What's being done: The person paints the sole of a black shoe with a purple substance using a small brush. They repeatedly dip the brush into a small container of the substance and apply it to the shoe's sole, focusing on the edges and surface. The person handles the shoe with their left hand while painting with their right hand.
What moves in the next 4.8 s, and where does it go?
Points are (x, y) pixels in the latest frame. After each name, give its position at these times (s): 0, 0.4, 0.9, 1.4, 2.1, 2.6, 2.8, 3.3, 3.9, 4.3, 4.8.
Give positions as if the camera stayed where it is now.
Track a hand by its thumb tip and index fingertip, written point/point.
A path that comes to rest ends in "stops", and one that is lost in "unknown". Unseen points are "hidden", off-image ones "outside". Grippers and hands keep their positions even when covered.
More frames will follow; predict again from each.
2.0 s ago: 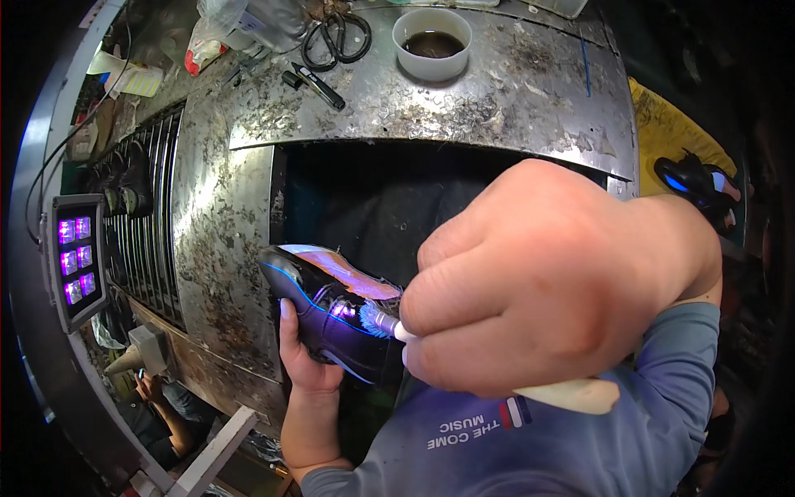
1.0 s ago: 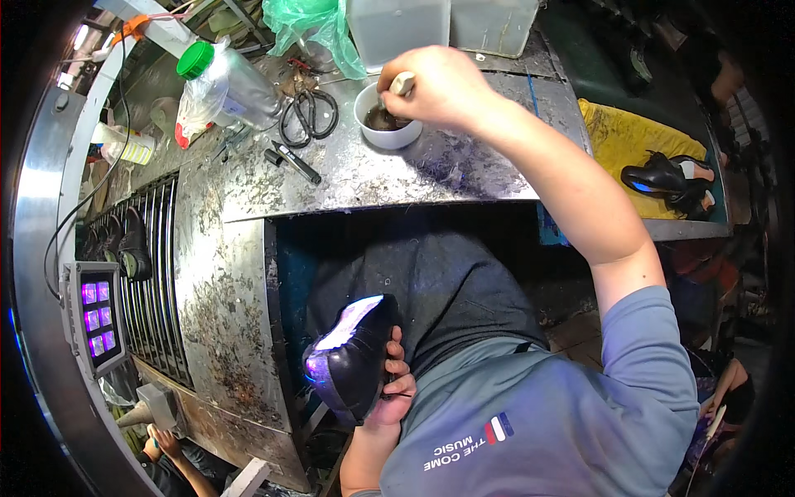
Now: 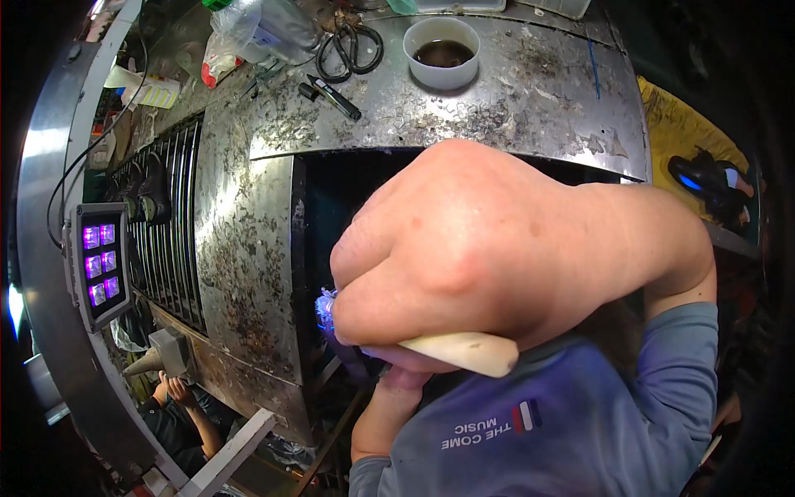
small wooden-handled brush: (404, 342) (414, 327) (411, 327) (428, 310) (469, 212) (506, 162) (515, 161) (525, 131) (615, 134) (695, 155) (704, 151)
black leather shoe: (338, 338) (342, 345) (341, 360) (357, 347) (363, 326) (222, 281) (182, 251) (174, 191) (170, 191) (167, 190) (163, 190)
left hand: (385, 297)/(415, 284) (389, 299)/(412, 293) (392, 314)/(406, 324) (399, 316)/(404, 329) (388, 330)/(409, 324) (230, 303)/(222, 287) (180, 256)/(170, 257) (167, 194)/(151, 196) (184, 218)/(170, 216) (260, 263)/(234, 248) (320, 294)/(302, 277)
right hand: (415, 341)/(409, 315) (400, 337)/(394, 315) (399, 355)/(391, 337) (435, 334)/(421, 321) (454, 246)/(439, 230) (509, 189)/(490, 162) (523, 182)/(505, 157) (527, 149)/(520, 126) (594, 149)/(588, 117) (689, 170)/(691, 153) (695, 164)/(703, 143)

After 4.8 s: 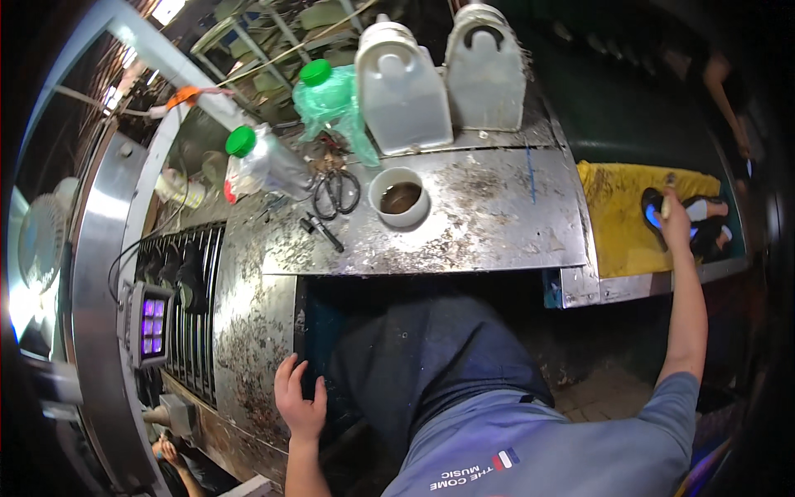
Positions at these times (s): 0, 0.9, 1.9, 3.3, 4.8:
small wooden-handled brush: (667, 199) (402, 252) (406, 188) (393, 367) (380, 372)
black leather shoe: (671, 211) (400, 375) (339, 410) (340, 413) (340, 394)
left hand: (318, 380)/(304, 366) (397, 441)/(410, 355) (352, 420)/(339, 380) (315, 415)/(312, 408) (362, 424)/(324, 382)
right hand: (661, 215)/(665, 191) (391, 331)/(374, 240) (401, 192)/(403, 181) (379, 391)/(373, 384) (360, 374)/(353, 368)

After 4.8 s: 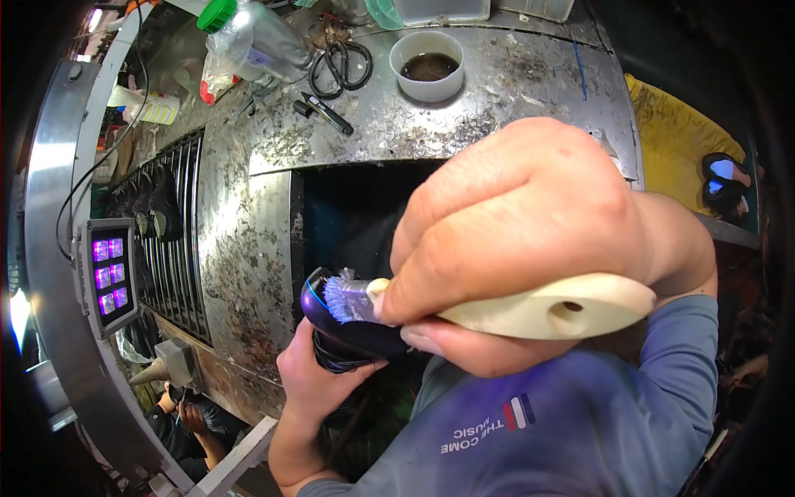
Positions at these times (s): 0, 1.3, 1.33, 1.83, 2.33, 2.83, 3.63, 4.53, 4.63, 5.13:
small wooden-handled brush: (460, 308) (430, 306) (431, 307) (449, 31) (443, 27) (458, 38) (434, 322) (492, 350) (499, 355) (500, 365)
black leather shoe: (354, 321) (368, 321) (368, 321) (375, 323) (372, 322) (370, 320) (353, 317) (358, 321) (361, 322) (373, 318)
left hand: (383, 357)/(332, 307) (351, 336)/(370, 302) (350, 334)/(369, 301) (335, 325)/(361, 305) (332, 325)/(358, 302) (335, 327)/(356, 300) (338, 324)/(355, 299) (298, 316)/(337, 292) (300, 314)/(337, 286) (326, 303)/(373, 276)
right hand: (421, 312)/(411, 304) (412, 322)/(406, 310) (413, 325)/(410, 313) (427, 53)/(427, 38) (426, 41)/(426, 29) (436, 55)/(432, 40) (414, 330)/(401, 316) (489, 341)/(478, 323) (499, 349)/(484, 329) (507, 367)/(483, 346)

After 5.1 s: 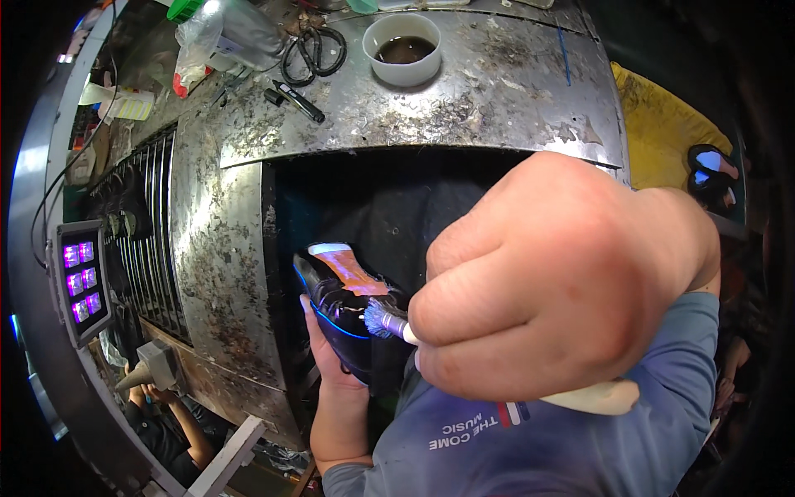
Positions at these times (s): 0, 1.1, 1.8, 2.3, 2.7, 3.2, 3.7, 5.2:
small wooden-handled brush: (484, 367) (423, 12) (383, 307) (388, 349) (382, 342) (385, 325) (389, 296) (462, 158)
black leather shoe: (350, 311) (334, 304) (316, 338) (312, 349) (305, 363) (312, 365) (319, 356) (237, 306)
left hand: (301, 297)/(349, 268) (365, 303)/(389, 280) (358, 300)/(370, 292) (368, 299)/(374, 300) (373, 310)/(373, 326) (380, 317)/(374, 342) (385, 308)/(387, 322) (217, 328)/(223, 302)
right hand: (493, 368)/(465, 346) (408, 21)/(410, 10) (337, 312)/(321, 298) (377, 343)/(374, 308) (368, 357)/(368, 330) (382, 355)/(369, 332) (398, 328)/(375, 310) (467, 179)/(450, 156)

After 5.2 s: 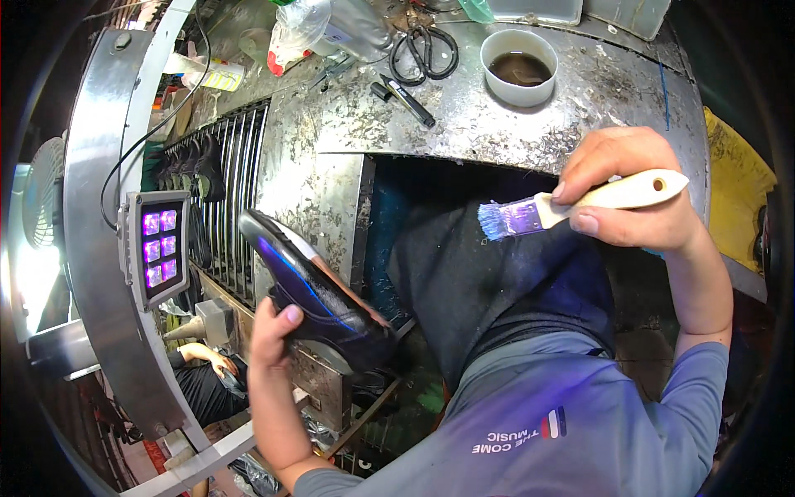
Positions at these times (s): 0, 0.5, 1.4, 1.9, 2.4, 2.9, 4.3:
small wooden-handled brush: (578, 205) (594, 185) (653, 168) (756, 208) (734, 227) hidden (521, 46)
black leather shoe: (318, 292) (229, 202) hidden hidden (227, 167) stops
black leather shoe: hidden hidden hidden (764, 232) (757, 223) (754, 196) (429, 339)
left hand: (295, 310)/(302, 284) (220, 199)/(205, 204) (274, 195)/(255, 184) (379, 268)/(367, 250) (408, 276)/(402, 258) (446, 293)/(442, 277) (442, 379)/(433, 318)
right hand: (578, 226)/(567, 201) (603, 211)/(593, 179) (639, 183)/(638, 145) (753, 224)/(752, 210) (736, 238)/(733, 233) unknown

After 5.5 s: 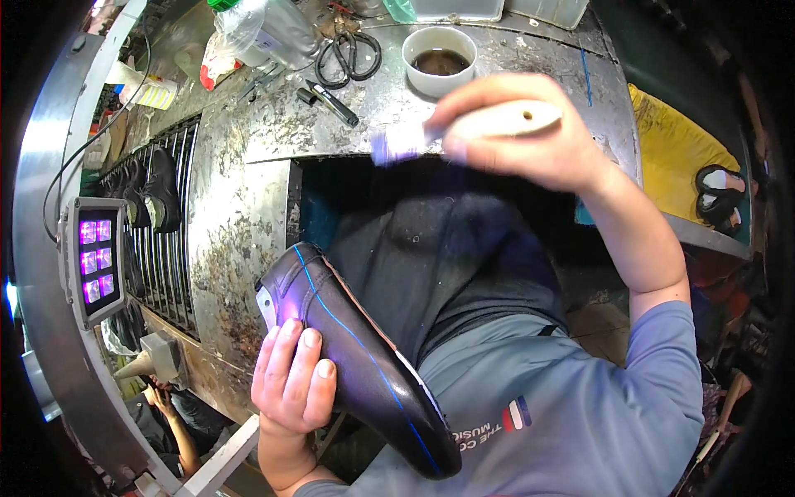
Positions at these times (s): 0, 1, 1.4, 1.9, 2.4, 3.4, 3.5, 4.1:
small wooden-handled brush: (460, 132) (473, 301) (499, 332) (515, 342) (496, 335) (438, 308) (437, 310) (464, 35)
black leather shoe: (360, 358) (356, 350) (349, 340) (337, 333) (344, 327) (366, 326) stops
left hand: (328, 363)/(324, 359) (315, 350)/(315, 345) (303, 334)/(299, 320) (326, 333)/(287, 298) (373, 357)/(321, 307) (351, 350)/(364, 315) (348, 347)/(364, 314) (324, 335)/(348, 309)
right hand: (461, 153)/(440, 126) (448, 338)/(440, 331) (467, 355)/(460, 351) (468, 360)/(458, 355) (425, 345)/(405, 335) (414, 319)/(401, 310) (416, 321)/(401, 312) (445, 49)/(445, 37)

